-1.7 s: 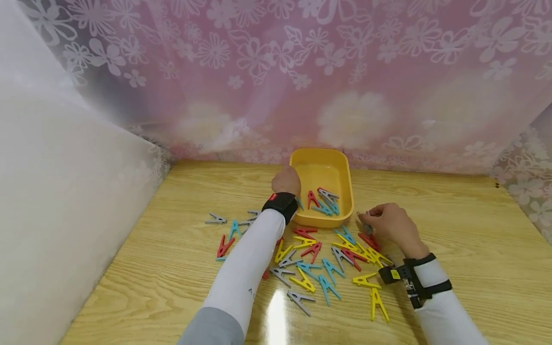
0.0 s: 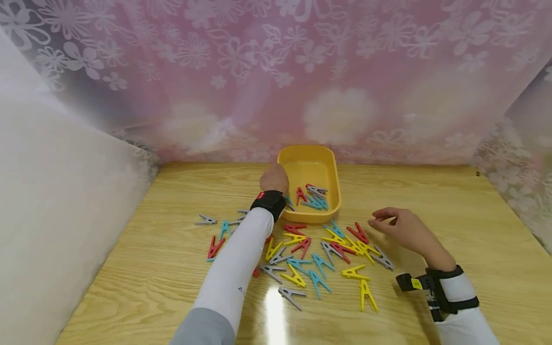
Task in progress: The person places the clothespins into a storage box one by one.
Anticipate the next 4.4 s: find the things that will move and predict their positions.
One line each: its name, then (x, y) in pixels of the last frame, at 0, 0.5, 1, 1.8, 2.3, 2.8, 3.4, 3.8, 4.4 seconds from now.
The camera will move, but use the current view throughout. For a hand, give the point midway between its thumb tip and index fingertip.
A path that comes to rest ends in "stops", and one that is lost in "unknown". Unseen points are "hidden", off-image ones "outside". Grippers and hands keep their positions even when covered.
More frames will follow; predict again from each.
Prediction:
gray clothespin: (382, 258) (382, 258) (381, 252) (353, 194) (305, 195) stops
red clothespin: (358, 233) (358, 233) (358, 233) (358, 233) (358, 233) (358, 233) (358, 233) (360, 226) (341, 187)
right hand: (373, 219) (380, 245) (381, 257) (355, 200) (327, 189) (355, 201) (360, 225) (360, 231) (341, 193)

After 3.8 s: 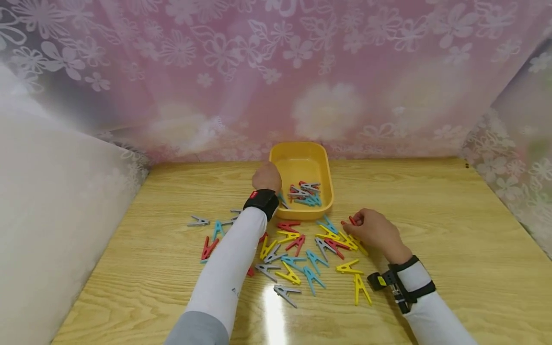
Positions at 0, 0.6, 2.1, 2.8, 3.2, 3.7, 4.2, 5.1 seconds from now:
red clothespin: (353, 221) (333, 183) (300, 205) stops
yellow clothespin: (357, 243) (357, 243) (357, 243) (359, 236) (360, 206) (324, 178) (300, 202) (300, 202)
right hand: (353, 227) (333, 189) (361, 229) (365, 242) (363, 213) (330, 185) (335, 191) (353, 236)

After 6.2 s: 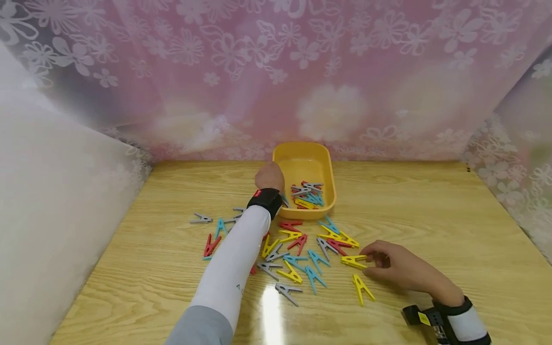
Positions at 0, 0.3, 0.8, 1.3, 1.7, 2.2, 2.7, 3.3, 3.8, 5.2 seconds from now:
yellow clothespin: (354, 261) (352, 234) (319, 190) (303, 193) (303, 193) (303, 193) (303, 193) (303, 193) (303, 193) hidden
yellow clothespin: (362, 288) (362, 288) (362, 288) (362, 288) (362, 288) (362, 288) (362, 290) (363, 283) (363, 264) (297, 199)
right hand: (364, 262) (362, 237) (328, 196) (340, 202) (358, 221) (366, 247) (367, 284) (366, 293) (367, 274) (349, 228)

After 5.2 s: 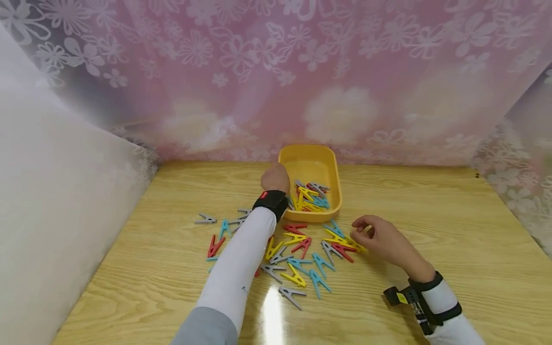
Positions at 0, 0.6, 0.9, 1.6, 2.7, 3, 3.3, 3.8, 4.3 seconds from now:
red clothespin: (343, 250) (343, 250) (343, 250) (343, 249) (347, 253) (351, 249) (354, 212) (304, 194) hidden
right hand: (355, 231) (354, 250) (353, 256) (352, 254) (355, 259) (360, 252) (360, 219) (326, 186) (349, 213)

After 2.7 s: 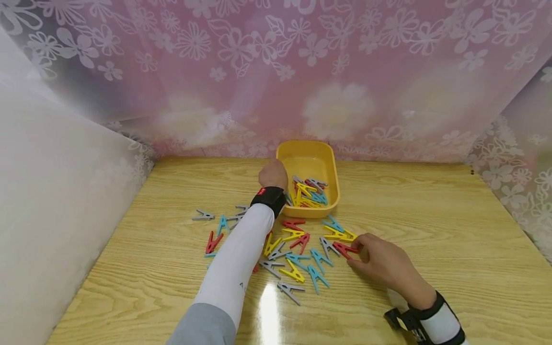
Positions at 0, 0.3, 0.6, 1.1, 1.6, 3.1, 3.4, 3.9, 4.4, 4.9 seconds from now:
red clothespin: (345, 249) (349, 244) (353, 208) (303, 190) hidden hidden hidden hidden hidden hidden
yellow clothespin: (351, 236) (351, 236) (351, 236) (351, 236) (351, 236) (345, 190) (316, 192) stops
right hand: (353, 255) (358, 248) (359, 215) (325, 182) (347, 209) (341, 192) (328, 184) (343, 218) (337, 233) (336, 233)

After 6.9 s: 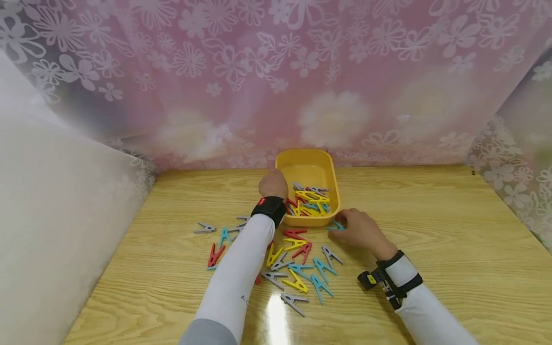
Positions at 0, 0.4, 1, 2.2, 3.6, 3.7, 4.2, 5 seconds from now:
blue clothespin: (337, 226) (347, 224) (341, 187) (316, 198) stops
gray clothespin: (330, 256) (330, 256) (330, 256) (330, 256) (339, 231) (340, 218) (319, 176) (304, 178)
right hand: (336, 227) (344, 225) (339, 187) (339, 246) (345, 240) (345, 227) (327, 183) (335, 209)

